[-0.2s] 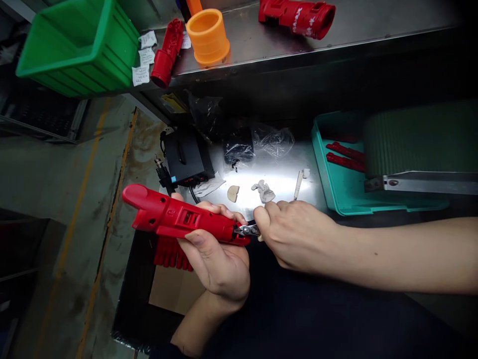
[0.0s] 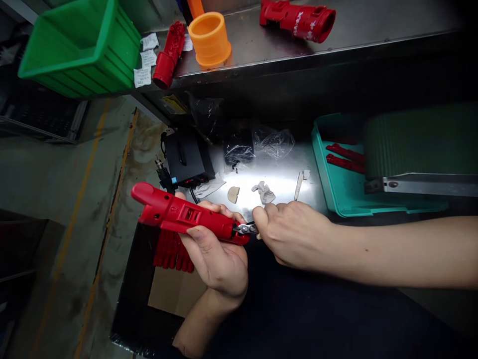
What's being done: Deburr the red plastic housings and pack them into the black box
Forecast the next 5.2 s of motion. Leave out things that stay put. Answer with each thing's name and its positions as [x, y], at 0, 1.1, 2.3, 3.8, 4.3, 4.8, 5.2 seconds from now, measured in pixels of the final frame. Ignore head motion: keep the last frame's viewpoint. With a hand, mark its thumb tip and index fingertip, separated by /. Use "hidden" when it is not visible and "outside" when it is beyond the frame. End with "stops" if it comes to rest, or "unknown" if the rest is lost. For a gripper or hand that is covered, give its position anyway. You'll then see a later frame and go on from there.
red plastic housing: [188, 216] [249, 207] [237, 220] [250, 226] stops
cutting pliers with tan handles: [250, 229] [298, 203] stops
slim white utility knife: [298, 185] [295, 179] [374, 227] [374, 231] stops
left hand: [190, 223]/[183, 193] [261, 193]/[254, 189] [268, 252]/[264, 185] [284, 269]/[281, 196] [285, 267]/[278, 194] [282, 268]/[279, 194] [283, 269]/[279, 198]
right hand: [270, 231]/[263, 228] [293, 181]/[297, 179] [304, 229]/[306, 212] [293, 227]/[282, 218] [295, 229]/[285, 217] [294, 228]/[284, 216] [293, 228]/[281, 229]

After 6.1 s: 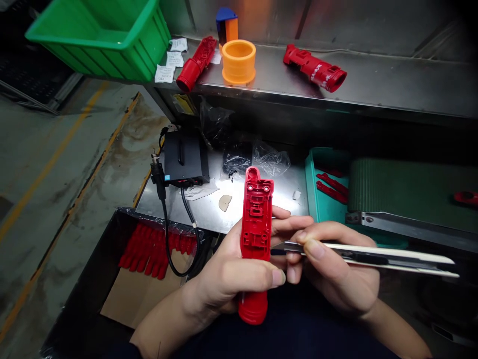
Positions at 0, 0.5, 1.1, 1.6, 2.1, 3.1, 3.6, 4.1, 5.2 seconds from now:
red plastic housing: [256, 244] [244, 218] [206, 239] [198, 281] [201, 285] [240, 221] [263, 224] [279, 243] [320, 289]
slim white utility knife: [370, 257] [362, 277] [351, 307] [348, 293] [351, 294] [282, 226] [269, 203] stops
left hand: [288, 290]/[288, 220] [305, 271]/[271, 213] [276, 241]/[248, 216] [274, 251]/[242, 229] [278, 250]/[252, 234] [231, 209]/[252, 196] [253, 236]/[273, 205] [290, 256]/[279, 215] [320, 298]/[325, 271]

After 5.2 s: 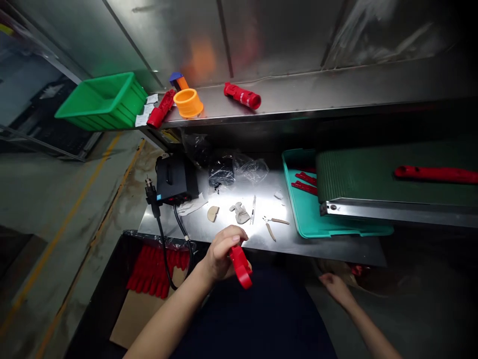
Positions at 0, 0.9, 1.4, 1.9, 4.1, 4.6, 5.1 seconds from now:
red plastic housing: [240, 263] [191, 251] [211, 260] [237, 274] [312, 259] [309, 243] [235, 226]
small white wad: hidden [209, 173] [210, 223] [244, 220] hidden hidden hidden
orange-handled screwdriver: hidden hidden hidden hidden [361, 321] [383, 298] hidden
left hand: [249, 274]/[236, 245] [207, 266]/[197, 237] [218, 264]/[213, 252] [242, 273]/[239, 258] [315, 264]/[314, 256] [319, 250]/[307, 245] [241, 215]/[238, 219]

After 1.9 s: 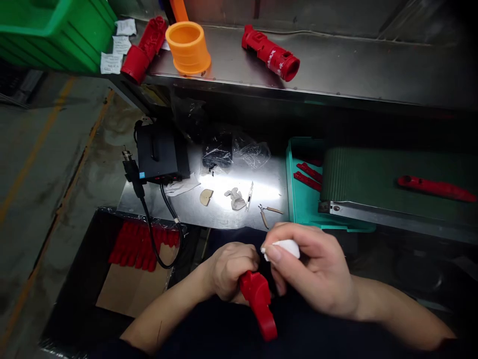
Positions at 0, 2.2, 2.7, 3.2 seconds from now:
red plastic housing: [258, 299] [309, 255] [307, 240] [239, 222]
orange-handled screwdriver: hidden [335, 300] [351, 279] hidden
left hand: [263, 297]/[258, 279] [312, 260]/[309, 251] [317, 248]/[304, 240] [247, 212]/[241, 213]
right hand: [268, 258]/[263, 265] [347, 315]/[339, 300] [348, 273]/[342, 268] [300, 232]/[300, 232]

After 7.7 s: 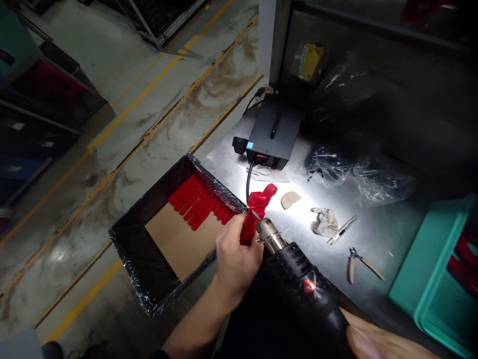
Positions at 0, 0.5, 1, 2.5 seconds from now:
black hot air gun: hidden hidden [241, 131] [246, 154]

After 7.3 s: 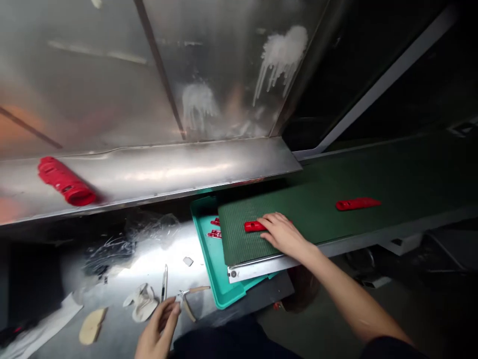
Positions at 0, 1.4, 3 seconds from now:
red plastic housing: [261, 226] hidden outside
crumpled white rag: [142, 302] outside outside
right hand: [263, 231]/[256, 223] outside outside

